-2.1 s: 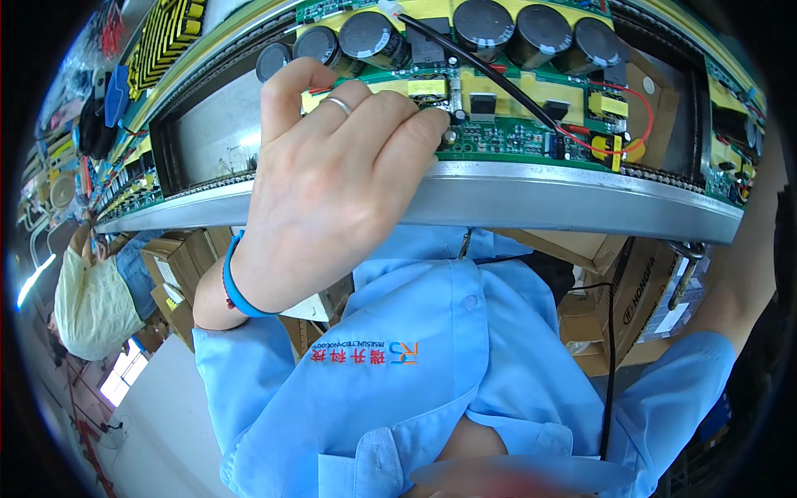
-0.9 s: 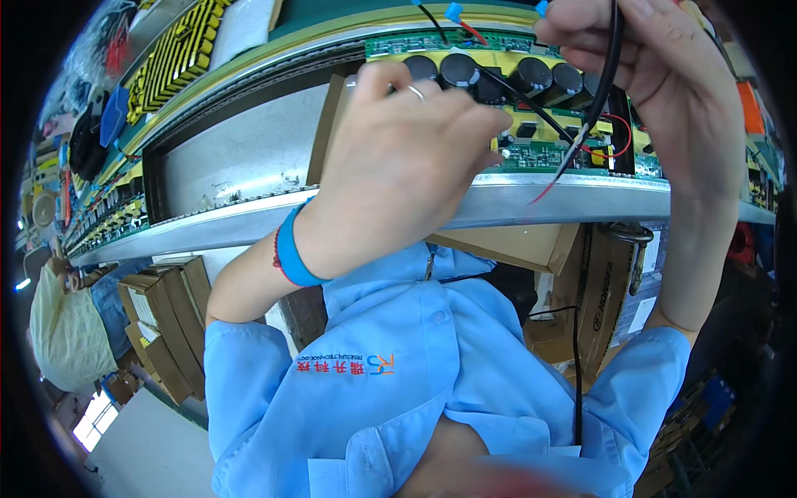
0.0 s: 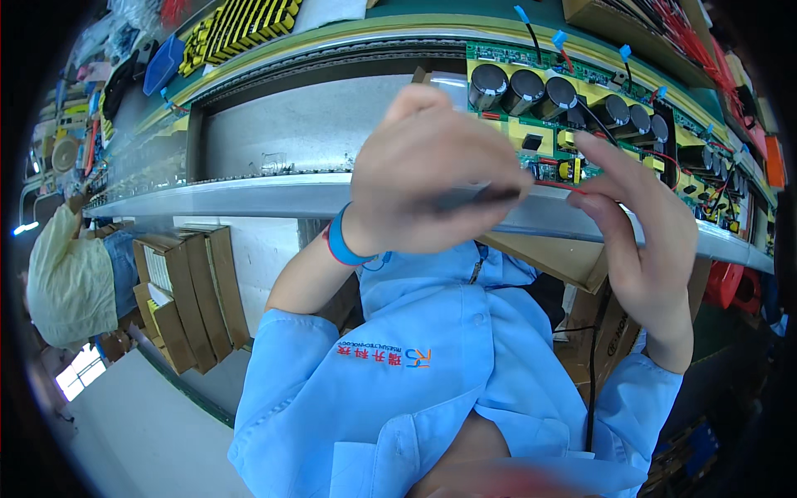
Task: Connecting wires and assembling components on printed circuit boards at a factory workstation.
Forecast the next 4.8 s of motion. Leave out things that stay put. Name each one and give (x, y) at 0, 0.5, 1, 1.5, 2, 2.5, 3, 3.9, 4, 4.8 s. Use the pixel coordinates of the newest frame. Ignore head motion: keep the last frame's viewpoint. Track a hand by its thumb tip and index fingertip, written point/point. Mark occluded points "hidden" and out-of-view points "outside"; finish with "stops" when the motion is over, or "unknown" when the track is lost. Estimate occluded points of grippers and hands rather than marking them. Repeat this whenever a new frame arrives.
black sleeved cable with white connector: (498, 193) (496, 271) (478, 369) (407, 335) (502, 291) (510, 291) (527, 294) (581, 276) (582, 269) (635, 252)
left hand: (499, 196)/(510, 170) (509, 264)/(538, 256) (537, 273)/(558, 279) (533, 228)/(542, 218) (513, 224)/(521, 202) (520, 223)/(523, 201) (523, 216)/(530, 195) (492, 260)/(519, 255) (494, 251)/(520, 246) (563, 213)/(555, 206)
right hand: (588, 195)/(578, 138) (565, 274)/(572, 247) (565, 285)/(561, 254) (571, 234)/(559, 216) (557, 215)/(551, 194) (555, 211)/(552, 198) (558, 208)/(555, 195) (588, 193)/(562, 171) (571, 189)/(554, 163) (615, 138)/(614, 121)

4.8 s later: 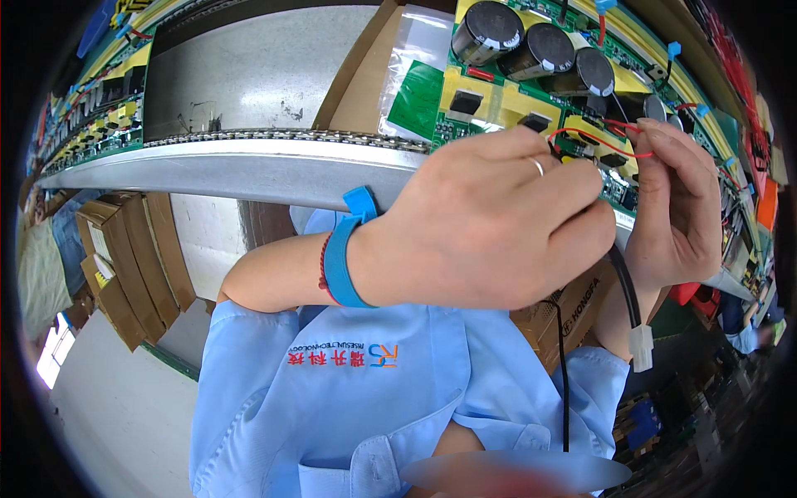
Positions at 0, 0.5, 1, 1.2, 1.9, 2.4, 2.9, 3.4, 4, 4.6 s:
green circuit board with capacitors: (604, 112) (604, 112) (604, 112) (604, 112) (604, 112) (604, 112) (604, 112) (623, 136) (674, 177) (732, 232)
green circuit board with capacitors: (97, 112) (97, 112) (97, 112) (97, 112) (97, 112) (97, 112) (97, 112) (97, 112) (97, 112) (134, 95)
black sleeved cable with white connector: (616, 259) (609, 275) (628, 303) (629, 304) (630, 303) (639, 69) (591, 93) (591, 93) hidden hidden
left hand: (557, 230)/(550, 224) (551, 251)/(568, 215) (543, 264)/(558, 220) (534, 267)/(554, 220) (540, 259)/(557, 210) (592, 127)/(604, 108) (414, 41)/(433, 17) (450, 103)/(478, 87) (511, 159)/(557, 141) (96, 153)/(86, 150)
right hand: (642, 146)/(651, 130) (621, 132)/(627, 117) (623, 134)/(632, 118) (623, 130)/(632, 114) (625, 128)/(626, 113) (685, 164)/(692, 134) (677, 132)/(665, 89) (457, 221)/(449, 180) (605, 220)/(591, 176) (689, 237)/(687, 203)

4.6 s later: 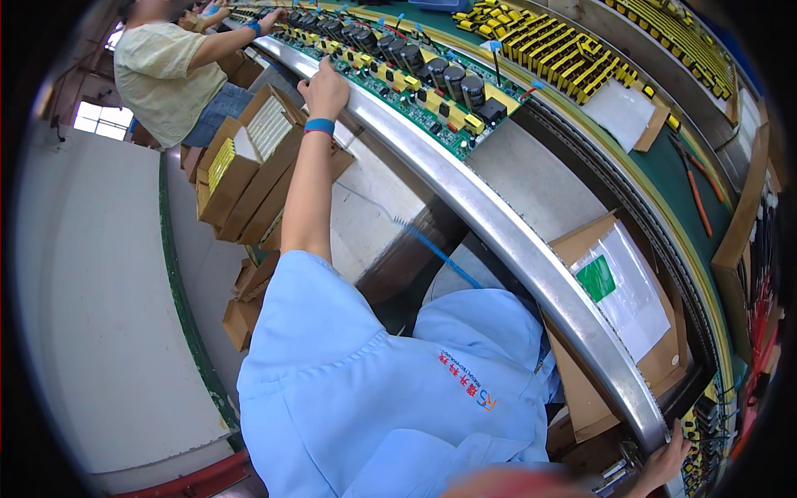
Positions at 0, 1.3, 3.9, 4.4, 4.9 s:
green circuit board with capacitors: (398, 77) (576, 206) stops
black sleeved cable with white connector: hidden hidden (687, 430) (674, 391) (687, 344)
small yellow transformer: hidden hidden (565, 265) (591, 279) (616, 293)
left hand: (335, 74)/(328, 60) (546, 100)/(550, 102) (561, 277)/(589, 265) (597, 302)/(633, 287) (604, 315)/(631, 300)

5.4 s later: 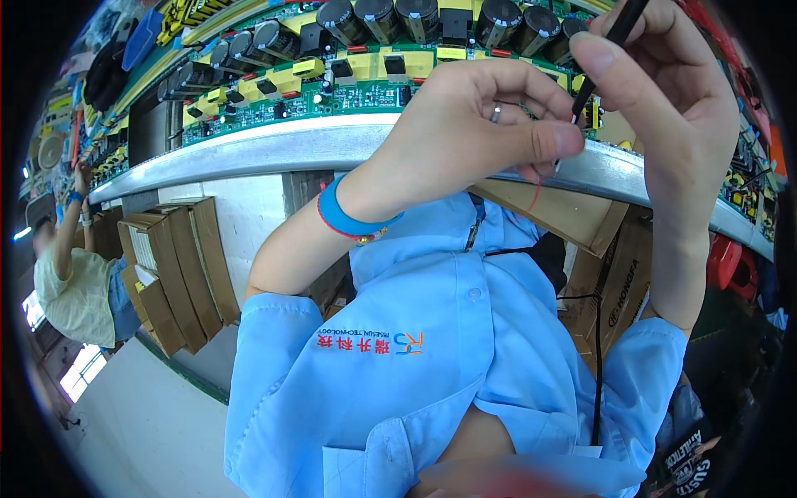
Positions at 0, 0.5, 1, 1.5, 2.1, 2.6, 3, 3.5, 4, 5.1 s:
black sleeved cable with white connector: (616, 35) (453, 22) (510, 330) (497, 239) (503, 232) (513, 230) (524, 228) (555, 194) (548, 90) (503, 64)
left hand: (574, 152)/(575, 124) (538, 122)/(544, 100) (537, 222)/(556, 208) (531, 183)/(541, 153) (529, 171)/(537, 143) (534, 171)/(539, 140) (535, 168)/(546, 136) (564, 245)/(563, 185) (526, 117)/(515, 94) outside
right hand: (571, 36)/(614, 30) (571, 166)/(570, 98) (567, 208)/(565, 177) (579, 187)/(575, 169) (571, 166)/(565, 153) (572, 160)/(570, 144) (577, 153)/(577, 131) (595, 152)/(583, 131) (594, 142)/(584, 112) (627, 197)/(629, 170)

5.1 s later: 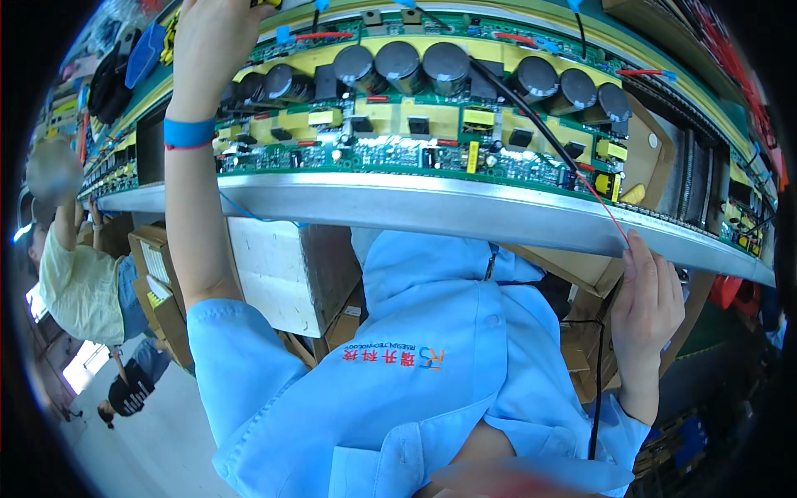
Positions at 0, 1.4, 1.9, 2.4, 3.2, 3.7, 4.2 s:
green circuit board with capacitors: (479, 106) (479, 106) (479, 106) (479, 106) (487, 104) (507, 101) (596, 115)
black sleeved cable with white connector: (523, 110) (564, 109) (523, 117) (518, 121) (651, 158) stops
small yellow transformer: (268, 4) (323, 160) (318, 162) (313, 167) (383, 169) (472, 168) hidden
left hand: (264, 4)/outside (317, 169)/(327, 144) (305, 176)/(312, 145) (304, 181)/(310, 148) (373, 179)/(384, 150) (461, 185)/(483, 144) (652, 201)/(704, 154)
right hand: (633, 255)/(638, 231) (648, 199)/(652, 186) (628, 184)/(636, 176) (632, 168)/(650, 154) unknown

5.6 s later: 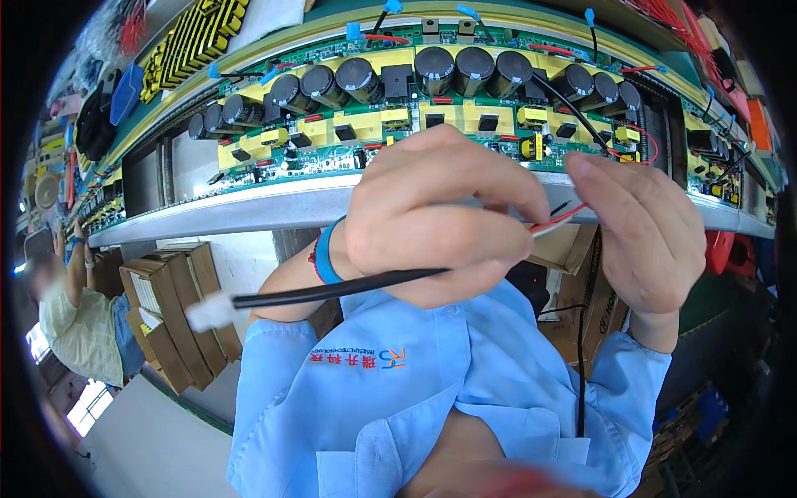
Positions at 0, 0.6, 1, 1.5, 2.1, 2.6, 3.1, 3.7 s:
black sleeved cable with white connector: (374, 281) (437, 336) (438, 295) (440, 296) (469, 288) (523, 246) (533, 230) (543, 251)
left hand: (515, 250)/(526, 241) (488, 246)/(512, 228) (473, 214)/(484, 184) (473, 210)/(480, 184) (476, 202)/(487, 171) (486, 262)/(508, 236) (517, 241)/(504, 227) (507, 239)/(501, 216)
right hand: (594, 197)/(577, 167) (542, 225)/(533, 205) (522, 197)/(514, 181) (521, 196)/(510, 181) (528, 179)/(521, 160) (545, 176)/(525, 158) (537, 168)/(526, 150) (543, 172)/(524, 140)

